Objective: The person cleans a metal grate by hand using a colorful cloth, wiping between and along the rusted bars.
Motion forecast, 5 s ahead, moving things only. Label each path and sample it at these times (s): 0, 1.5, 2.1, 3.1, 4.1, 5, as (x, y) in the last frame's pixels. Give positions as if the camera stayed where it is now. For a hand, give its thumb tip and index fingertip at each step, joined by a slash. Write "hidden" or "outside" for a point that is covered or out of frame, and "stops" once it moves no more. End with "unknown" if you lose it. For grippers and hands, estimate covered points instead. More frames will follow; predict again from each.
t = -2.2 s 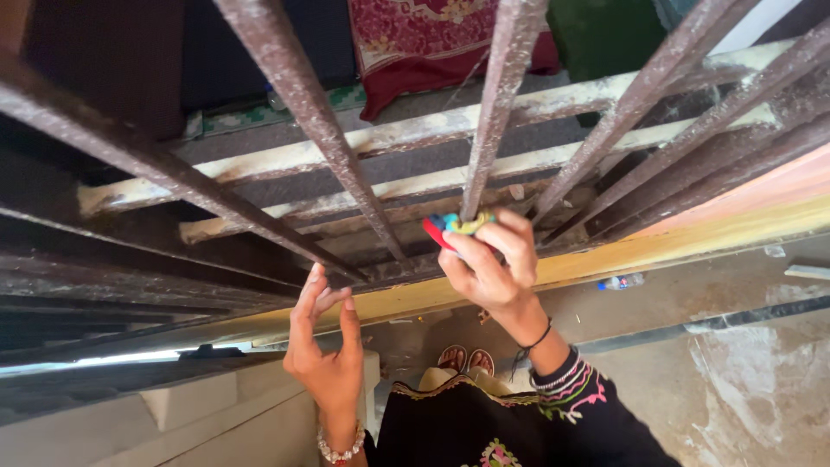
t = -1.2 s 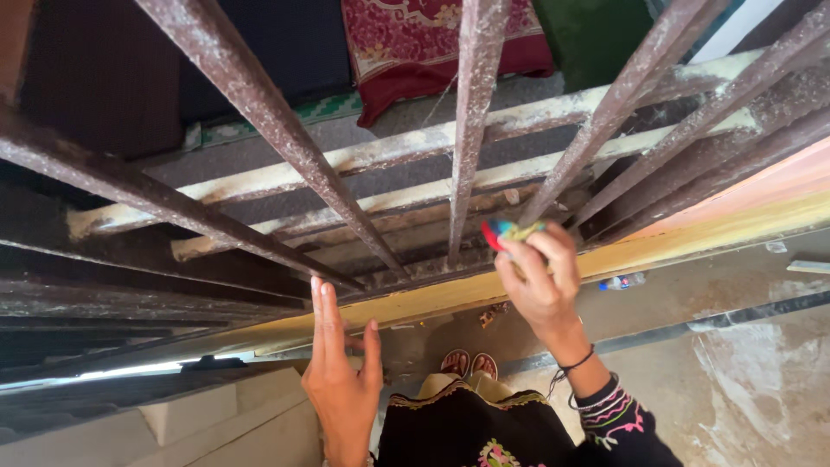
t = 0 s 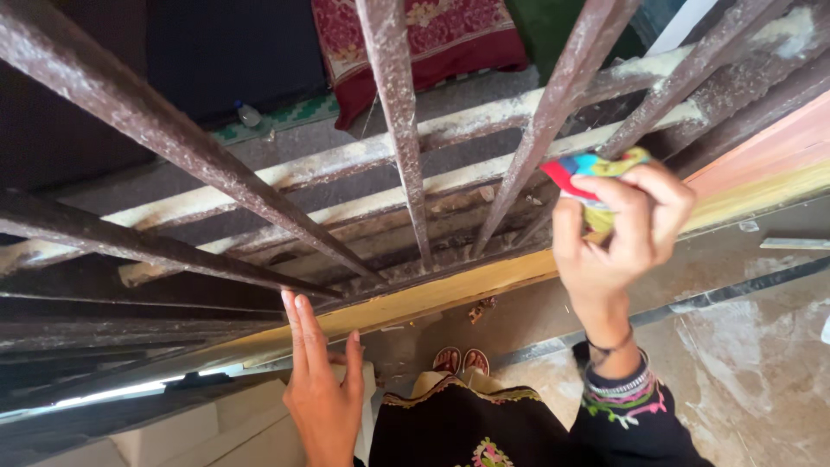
colorful cloth: (593, 179) (684, 148) (523, 262) (458, 272) (504, 225) (513, 287)
left hand: (352, 334)/(301, 295) (351, 331)/(301, 295) (351, 332)/(302, 295) (350, 326)/(300, 293) (345, 333)/(299, 298) (423, 340)/(412, 317)
right hand: (578, 193)/(586, 190) (665, 163)/(684, 154) (528, 272)/(532, 262) (464, 285)/(468, 274) (507, 234)/(516, 223) (549, 283)/(528, 268)

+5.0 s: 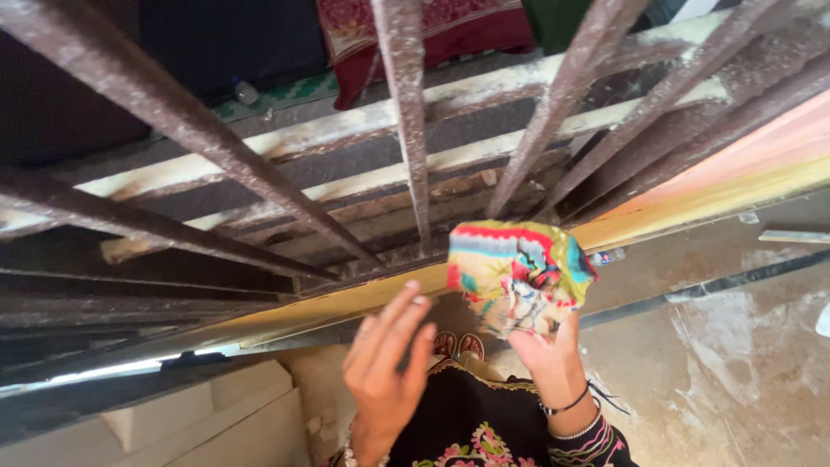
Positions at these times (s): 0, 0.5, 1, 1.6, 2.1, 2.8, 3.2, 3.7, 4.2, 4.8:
colorful cloth: (519, 272) (538, 271) (605, 155) (583, 174) (583, 181) (659, 178) (615, 198) (599, 174) (542, 225) (493, 229)
left hand: (425, 320)/(415, 295) (578, 394)/(562, 323) (534, 282)/(490, 217) (543, 286)/(494, 208) (539, 298)/(495, 212) (529, 303)/(494, 222) (527, 302)/(495, 224) (526, 307)/(492, 230) (525, 307)/(481, 231) (477, 309)/(465, 278)
right hand: (556, 270)/(535, 254) (559, 286)/(573, 268) (594, 176)/(613, 162) (577, 185)/(593, 177) (590, 194)/(600, 178) (653, 199)/(667, 196) (617, 200)/(621, 196) (590, 188)/(606, 182) (538, 235)/(544, 228) (477, 251)/(479, 235)

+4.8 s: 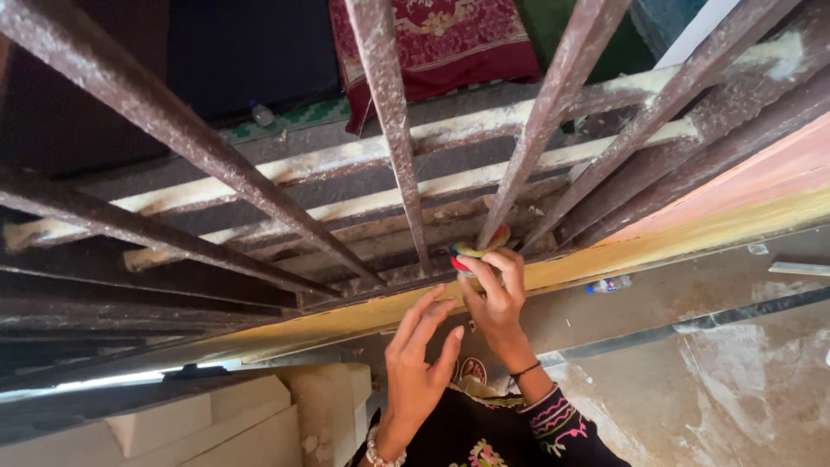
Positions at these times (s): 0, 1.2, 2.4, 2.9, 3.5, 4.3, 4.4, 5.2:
colorful cloth: (477, 252) (422, 255) (284, 313) (285, 282) (187, 288) (193, 283) (221, 287) (282, 283)
left hand: (459, 330)/(448, 299) (423, 274)/(417, 273) (304, 327)/(294, 334) (304, 283)/(298, 291) (211, 291)/(196, 300) (210, 289)/(187, 297) (236, 295)/(216, 303) (309, 289)/(293, 290)
right hand: (462, 272)/(463, 258) (477, 248)/(482, 239) (477, 240)/(480, 232) (482, 240)/(486, 234) (491, 237)/(494, 230) (493, 241)/(495, 231) (491, 240)/(493, 233) (484, 239)/(488, 235)

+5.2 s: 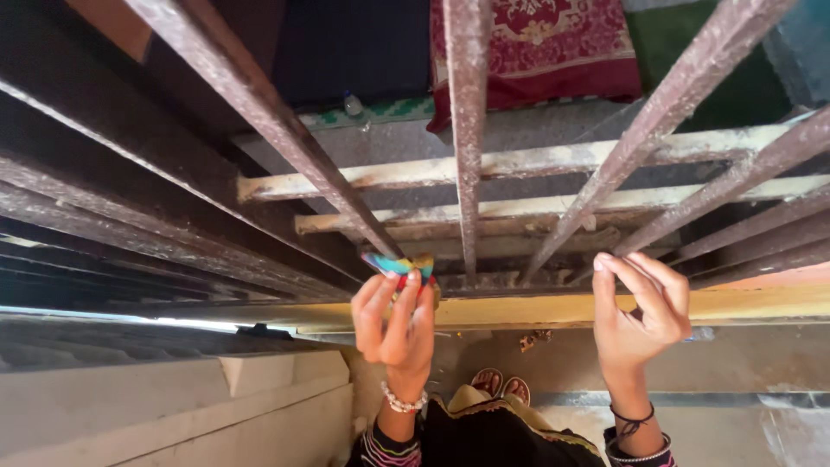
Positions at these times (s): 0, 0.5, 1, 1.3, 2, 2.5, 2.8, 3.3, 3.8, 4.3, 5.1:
colorful cloth: (401, 270) (427, 293) (465, 275) (491, 291) (530, 257) (532, 259) (505, 295) (524, 278) (526, 267) (592, 283) (622, 258)
left hand: (421, 280)/(413, 278) (443, 309)/(441, 311) (483, 282)/(481, 280) (514, 305)/(510, 306) (541, 278)/(545, 278) (551, 270)/(555, 269) (538, 297)/(537, 305) (536, 289)/(546, 282) (543, 281)/(549, 275) (597, 303)/(609, 301) (577, 297)/(587, 291)
right hand: (601, 265)/(610, 262) (597, 263)/(609, 255) (597, 267)/(606, 260) (595, 269)/(604, 262) (598, 268)/(606, 261) (599, 270)/(607, 261) (597, 271)/(605, 263) (595, 271)/(605, 262) (595, 268)/(605, 260) (632, 300)/(642, 289) (628, 273)/(654, 256)

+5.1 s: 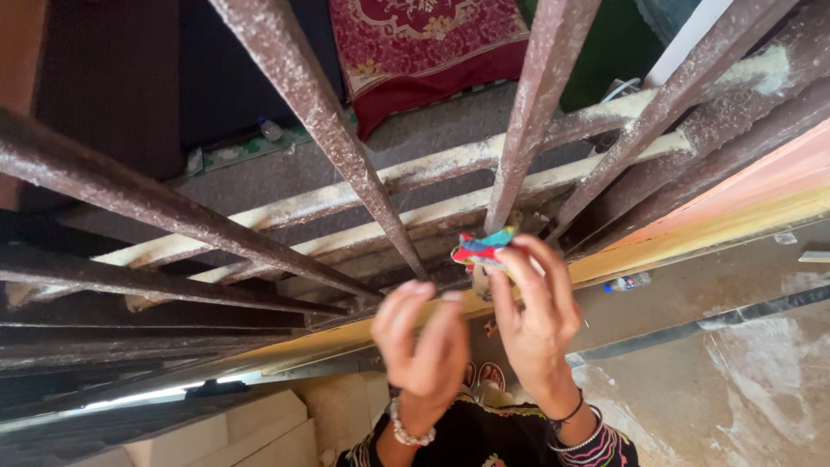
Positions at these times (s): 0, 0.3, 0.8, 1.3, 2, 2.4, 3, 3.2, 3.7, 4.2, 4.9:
colorful cloth: (484, 252) (472, 260) (475, 270) (541, 238) (565, 228) (531, 253) (537, 243) (532, 247) (535, 243) (491, 235) (492, 239)
left hand: (453, 298)/(449, 294) (411, 275)/(394, 264) (417, 271)/(405, 262) (415, 272)/(401, 259) (414, 273)/(403, 263) (411, 269)/(399, 262) (411, 272)/(401, 264) (409, 272)/(399, 264) (414, 272)/(403, 262) (403, 277)/(403, 264) (391, 291)/(403, 265)
right hand: (495, 263)/(507, 245) (475, 271)/(485, 255) (477, 279)/(479, 263) (531, 241)/(542, 234) (540, 225)/(585, 210) (531, 264)/(536, 252) (535, 258)/(533, 247) (527, 260)/(524, 249) (529, 249)/(528, 248) (483, 274)/(491, 259) (484, 259)/(484, 252)

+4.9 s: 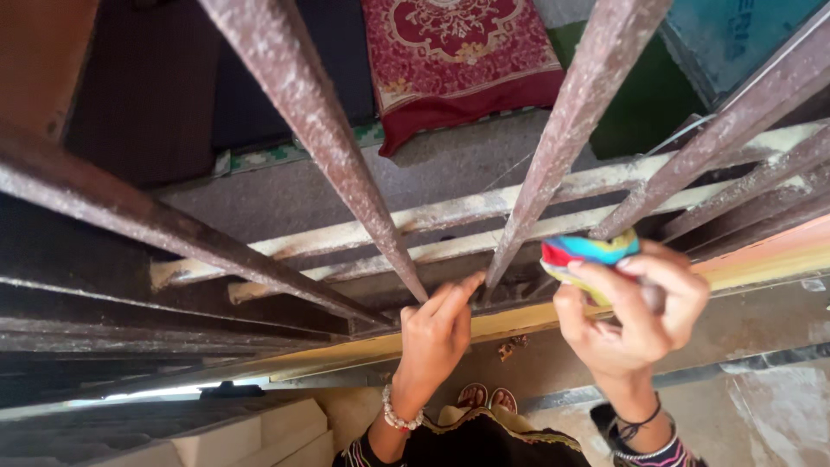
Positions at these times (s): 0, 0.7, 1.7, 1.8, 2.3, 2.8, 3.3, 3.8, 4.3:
colorful cloth: (587, 258) (600, 290) (572, 262) (564, 270) (510, 298) (484, 297) (486, 299) (488, 291) (403, 322)
left hand: (460, 302)/(479, 277) (464, 293)/(483, 272) (506, 346)/(490, 306) (502, 349)/(491, 307) (477, 354)/(458, 310) (482, 355)/(479, 323) (526, 354)/(494, 317) (497, 310)/(495, 304) (422, 342)/(421, 346)
right hand: (574, 277)/(581, 271) (593, 301)/(589, 298) (552, 278)/(558, 264) (547, 283)/(550, 273) (502, 315)/(511, 306) (478, 314)/(478, 300) (530, 341)/(521, 316) (540, 349)/(514, 310) (511, 322)/(498, 293)

